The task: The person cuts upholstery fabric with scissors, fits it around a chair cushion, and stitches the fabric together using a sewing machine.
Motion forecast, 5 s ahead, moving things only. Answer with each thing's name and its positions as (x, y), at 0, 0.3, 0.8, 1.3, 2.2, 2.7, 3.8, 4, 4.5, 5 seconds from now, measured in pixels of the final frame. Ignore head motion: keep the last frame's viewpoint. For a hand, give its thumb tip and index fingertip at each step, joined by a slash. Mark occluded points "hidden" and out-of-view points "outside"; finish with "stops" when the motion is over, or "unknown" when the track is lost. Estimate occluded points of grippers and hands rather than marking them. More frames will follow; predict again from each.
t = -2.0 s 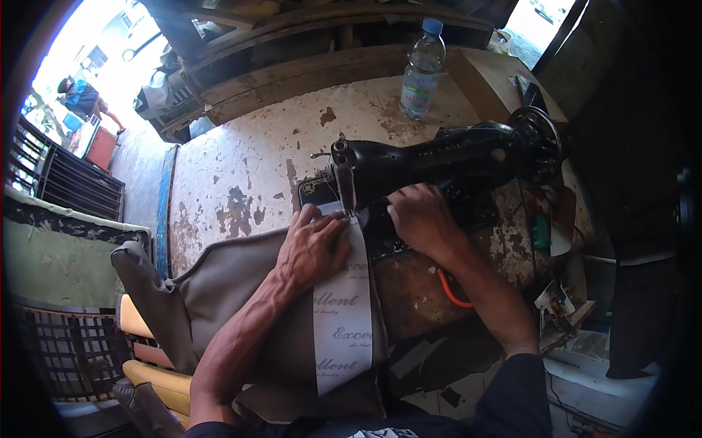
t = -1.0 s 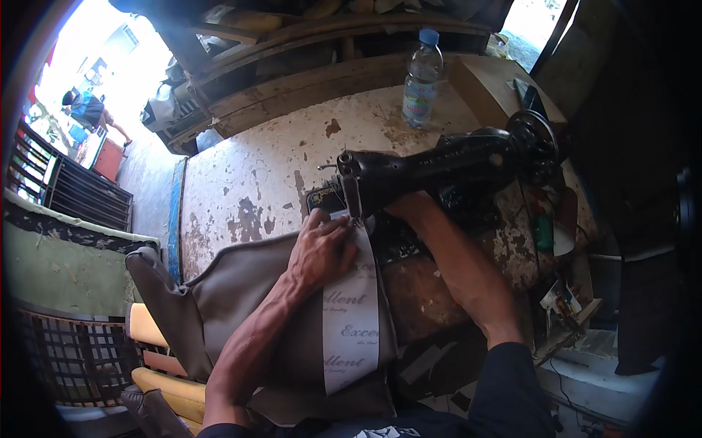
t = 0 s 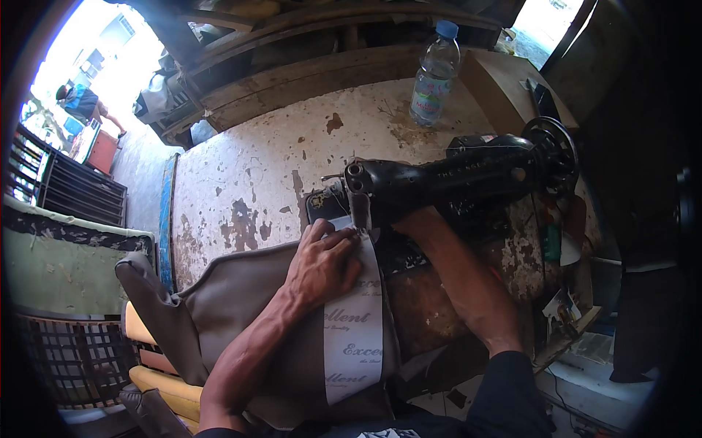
left hand: (351, 261)/(358, 238) (351, 260)/(359, 237) (352, 262)/(359, 240) (350, 264)/(358, 237) (349, 255)/(352, 229) (349, 250)/(354, 224) (353, 253)/(358, 225) (344, 258)/(350, 229) (352, 267)/(358, 238) (349, 269)/(356, 239)
right hand: (360, 192)/(352, 167) (396, 237)/(396, 228) (556, 113)/(547, 130) (578, 211)/(577, 191) (407, 273)/(401, 261) (387, 197)/(381, 187) (565, 113)/(561, 127) (572, 143)/(564, 153) (559, 117)/(553, 128) (577, 129)/(554, 139)

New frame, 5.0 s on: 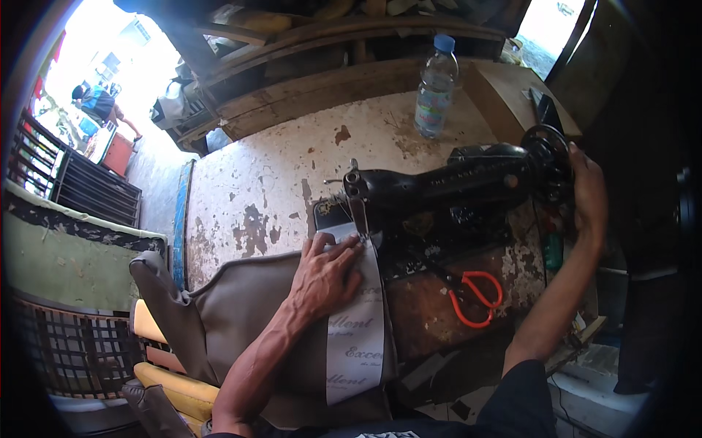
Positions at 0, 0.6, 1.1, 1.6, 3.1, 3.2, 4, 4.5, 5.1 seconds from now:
gray-brown upholstery cover: (272, 336) (265, 334) (267, 335) (272, 332) (277, 342) (276, 344) (274, 323) (270, 319) (273, 335)
left hand: (350, 273)/(357, 245) (347, 272)/(355, 245) (352, 271)/(355, 244) (350, 273)/(360, 244) (329, 337)/(376, 303) (341, 341)/(377, 304) (345, 331)/(380, 295) (355, 313)/(376, 282) (278, 315)/(278, 284)
right hand: (573, 134)/(552, 146) (452, 234)/(445, 221) (419, 225)/(409, 211) (365, 188)/(363, 160) (375, 382)/(382, 374) (388, 373)/(390, 365) (407, 310)/(405, 301) (411, 308)/(408, 299) (374, 382)/(388, 376)

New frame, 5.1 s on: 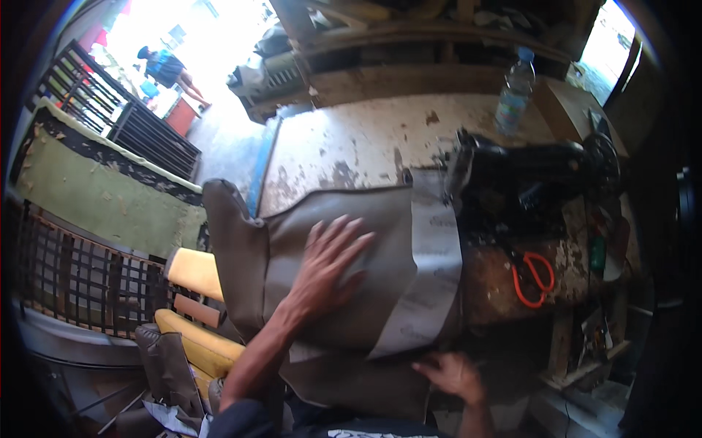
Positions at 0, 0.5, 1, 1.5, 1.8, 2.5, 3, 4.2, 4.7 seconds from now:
gray-brown upholstery cover: (329, 296) (344, 286) (352, 298) (319, 318) (335, 330) (351, 313) (347, 311) (349, 282) (350, 264)
white printed fabric strip: (433, 285) (433, 285) (433, 285) (433, 285) (433, 285) (405, 314) (412, 310) (413, 284) (413, 272)
left hand: (351, 268)/(361, 234) (232, 278)/(226, 275) (230, 279)/(239, 286) (165, 235)/(168, 254) (258, 244)/(249, 214) (411, 270)/(432, 243) (412, 280)/(441, 257) (411, 266)/(439, 232) (411, 264)/(439, 232)
right hand: (420, 358)/(431, 357) (432, 344)/(446, 338) (446, 357)/(462, 344) (455, 394)/(458, 363) (428, 386)/(418, 372) (410, 398)/(398, 385) (411, 398)/(403, 387) (424, 376)/(414, 364) (422, 365)/(410, 355)

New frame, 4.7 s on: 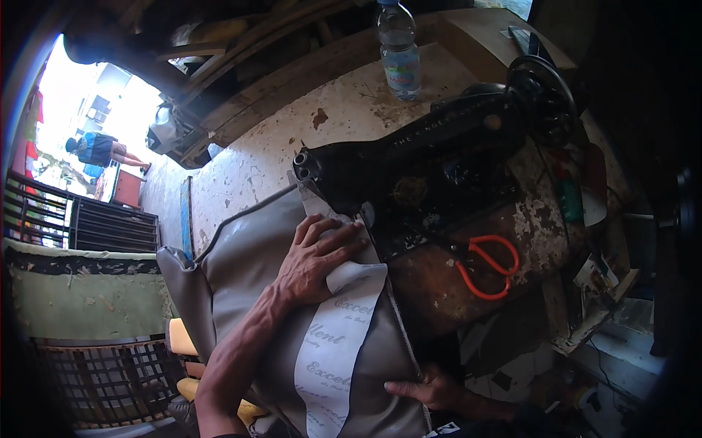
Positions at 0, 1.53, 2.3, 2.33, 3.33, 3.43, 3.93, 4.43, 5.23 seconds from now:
gray-brown upholstery cover: (280, 312) (281, 309) (281, 285) (282, 284) (279, 269) (282, 267) (278, 288) (273, 281) (269, 258)
white printed fabric strip: (351, 293) (362, 291) (350, 269) (350, 268) (346, 250) (356, 246) (351, 262) (348, 255) (340, 238)
left hand: (348, 285)/(363, 243) (347, 310)/(372, 278) (344, 297)/(369, 266) (343, 296)/(368, 265) (325, 275)/(350, 242) (322, 296)/(368, 271) (318, 311)/(368, 278) (333, 326)/(370, 279) (337, 288)/(366, 250)
right hand: (387, 388)/(377, 376) (382, 372)/(368, 365) (385, 353)/(371, 358) (385, 352)/(371, 357) (375, 338)/(383, 350) (387, 348)/(398, 359) (390, 351)/(397, 366) (394, 363)/(406, 382) (389, 327)/(398, 354)

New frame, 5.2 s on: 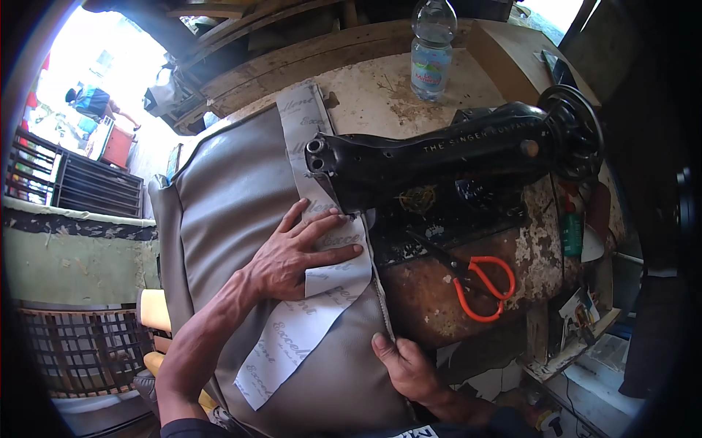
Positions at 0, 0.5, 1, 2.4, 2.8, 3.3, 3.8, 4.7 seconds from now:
gray-brown upholstery cover: (254, 246) (256, 225) (256, 244) (254, 268) (235, 272) (248, 284) (251, 295) (153, 234)
white printed fabric strip: (335, 235) (326, 214) (334, 227) (340, 240) (333, 222) (335, 242) (328, 219) (328, 219)
left hand: (323, 287)/(360, 251) (323, 272)/(352, 237) (304, 284)/(347, 235) (309, 293)/(330, 252) (334, 285)/(352, 245) (331, 308)/(338, 272) (281, 398)/(275, 391) (100, 247)/(55, 215)
right hand: (375, 336)/(379, 362) (368, 319)/(371, 345) (360, 332)/(347, 306) (362, 354)/(354, 325) (385, 333)/(378, 312) (402, 316)/(398, 290) (414, 305)/(400, 293) (378, 161)/(372, 131)

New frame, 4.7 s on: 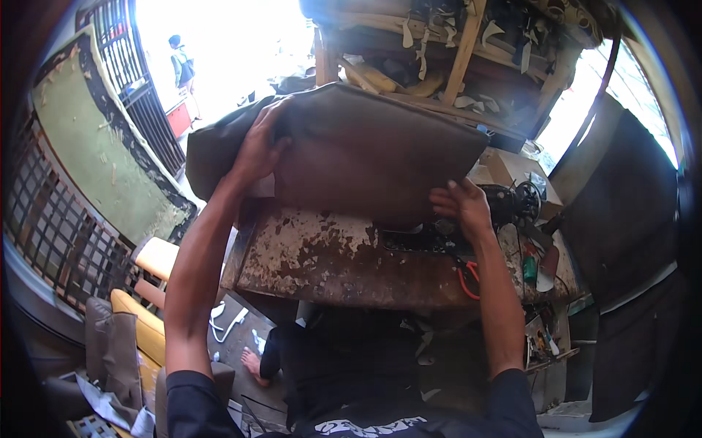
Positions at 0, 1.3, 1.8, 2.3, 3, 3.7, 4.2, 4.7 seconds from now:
gray-brown upholstery cover: (346, 159) (356, 210) (366, 245) (378, 227) (367, 223) (382, 225) (369, 225) (348, 224)
white printed fabric strip: (405, 215) (405, 215) (405, 215) (413, 234) (405, 233) (410, 231) (408, 231) (397, 232)
left hand: (289, 140)/(294, 98) (208, 207)/(190, 186) (343, 253)/(341, 226) (394, 263)/(384, 252) (397, 249)/(405, 237) (395, 253)/(402, 242) (393, 262)/(405, 248) (400, 267)/(409, 249)
right hand: (452, 180)/(448, 176) (429, 248)/(427, 231) (413, 318)/(404, 305) (417, 287)/(413, 268) (405, 298)/(401, 279) (401, 290)/(410, 268) (409, 291)/(413, 271) (425, 240)/(424, 238)

